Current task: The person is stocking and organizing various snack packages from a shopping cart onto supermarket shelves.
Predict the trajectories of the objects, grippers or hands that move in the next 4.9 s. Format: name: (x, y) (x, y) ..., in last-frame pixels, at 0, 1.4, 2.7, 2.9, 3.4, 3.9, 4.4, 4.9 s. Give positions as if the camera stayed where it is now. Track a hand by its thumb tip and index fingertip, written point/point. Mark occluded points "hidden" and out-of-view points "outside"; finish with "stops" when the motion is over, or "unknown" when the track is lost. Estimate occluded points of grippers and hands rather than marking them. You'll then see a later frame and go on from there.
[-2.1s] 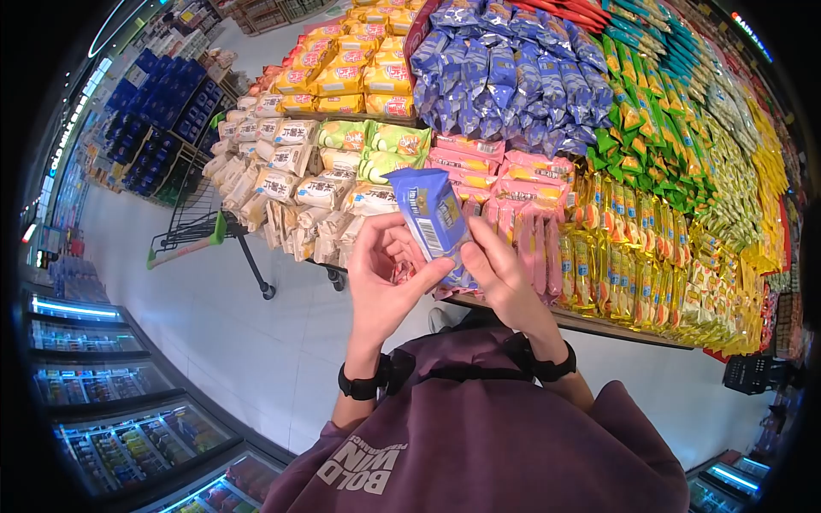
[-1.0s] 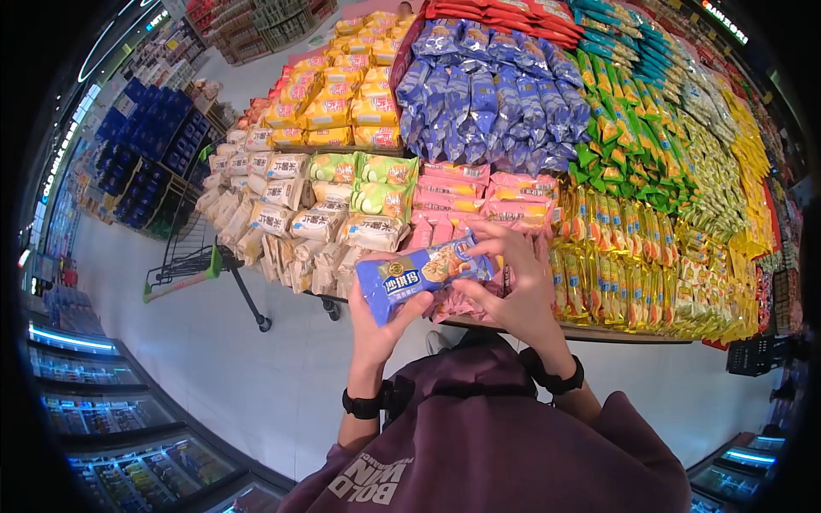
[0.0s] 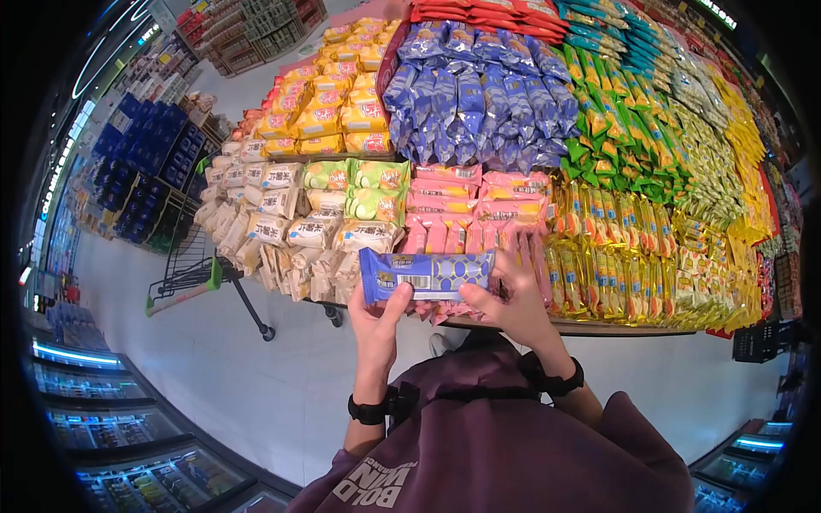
blue snack package: (427, 276) (435, 273) (432, 300) (436, 276) (436, 287) (436, 279) (427, 79) (418, 82)
left hand: (404, 283)/(395, 269) (422, 292)/(405, 264) (429, 311)/(410, 276) (418, 293)/(404, 259) (426, 286)/(423, 276) (413, 278)/(407, 248) (404, 290)/(410, 265) (397, 285)/(405, 266)
right hand: (458, 291)/(468, 274) (456, 291)/(475, 240) (465, 310)/(463, 271) (461, 301)/(467, 262) (465, 327)/(473, 279) (444, 303)/(457, 255) (422, 63)/(444, 77) (416, 92)/(422, 69)

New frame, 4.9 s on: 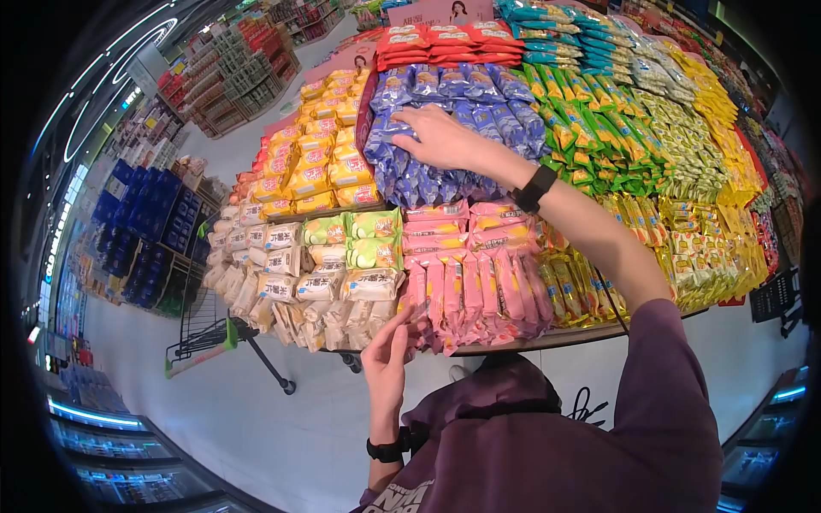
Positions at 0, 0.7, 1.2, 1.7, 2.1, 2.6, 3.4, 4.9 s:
left hand: (403, 325)/(408, 306) (413, 329)/(421, 314) (414, 325)/(421, 310) (424, 335)/(428, 332) (411, 266)/(404, 246) (414, 142)/(411, 113) (387, 141)/(383, 140) (426, 288)/(430, 277)
right hand: (392, 143)/(394, 119) (398, 153)/(394, 119) (417, 283)/(387, 235) (433, 364)/(408, 330) (464, 344)/(434, 302) (512, 301)/(486, 264) (404, 123)/(403, 104) (490, 279)/(464, 254)

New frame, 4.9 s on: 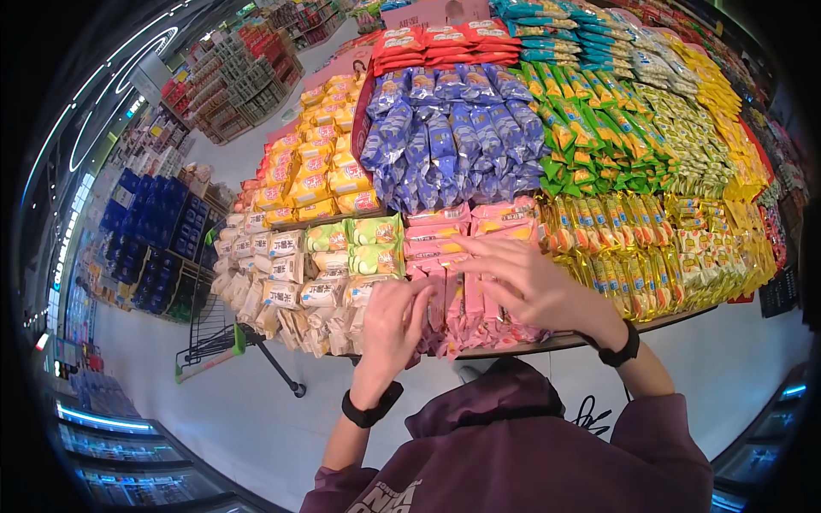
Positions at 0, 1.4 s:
left hand: (424, 296)/(427, 284) (384, 449)/(381, 441)
right hand: (485, 287)/(459, 263) (377, 450)/(357, 444)

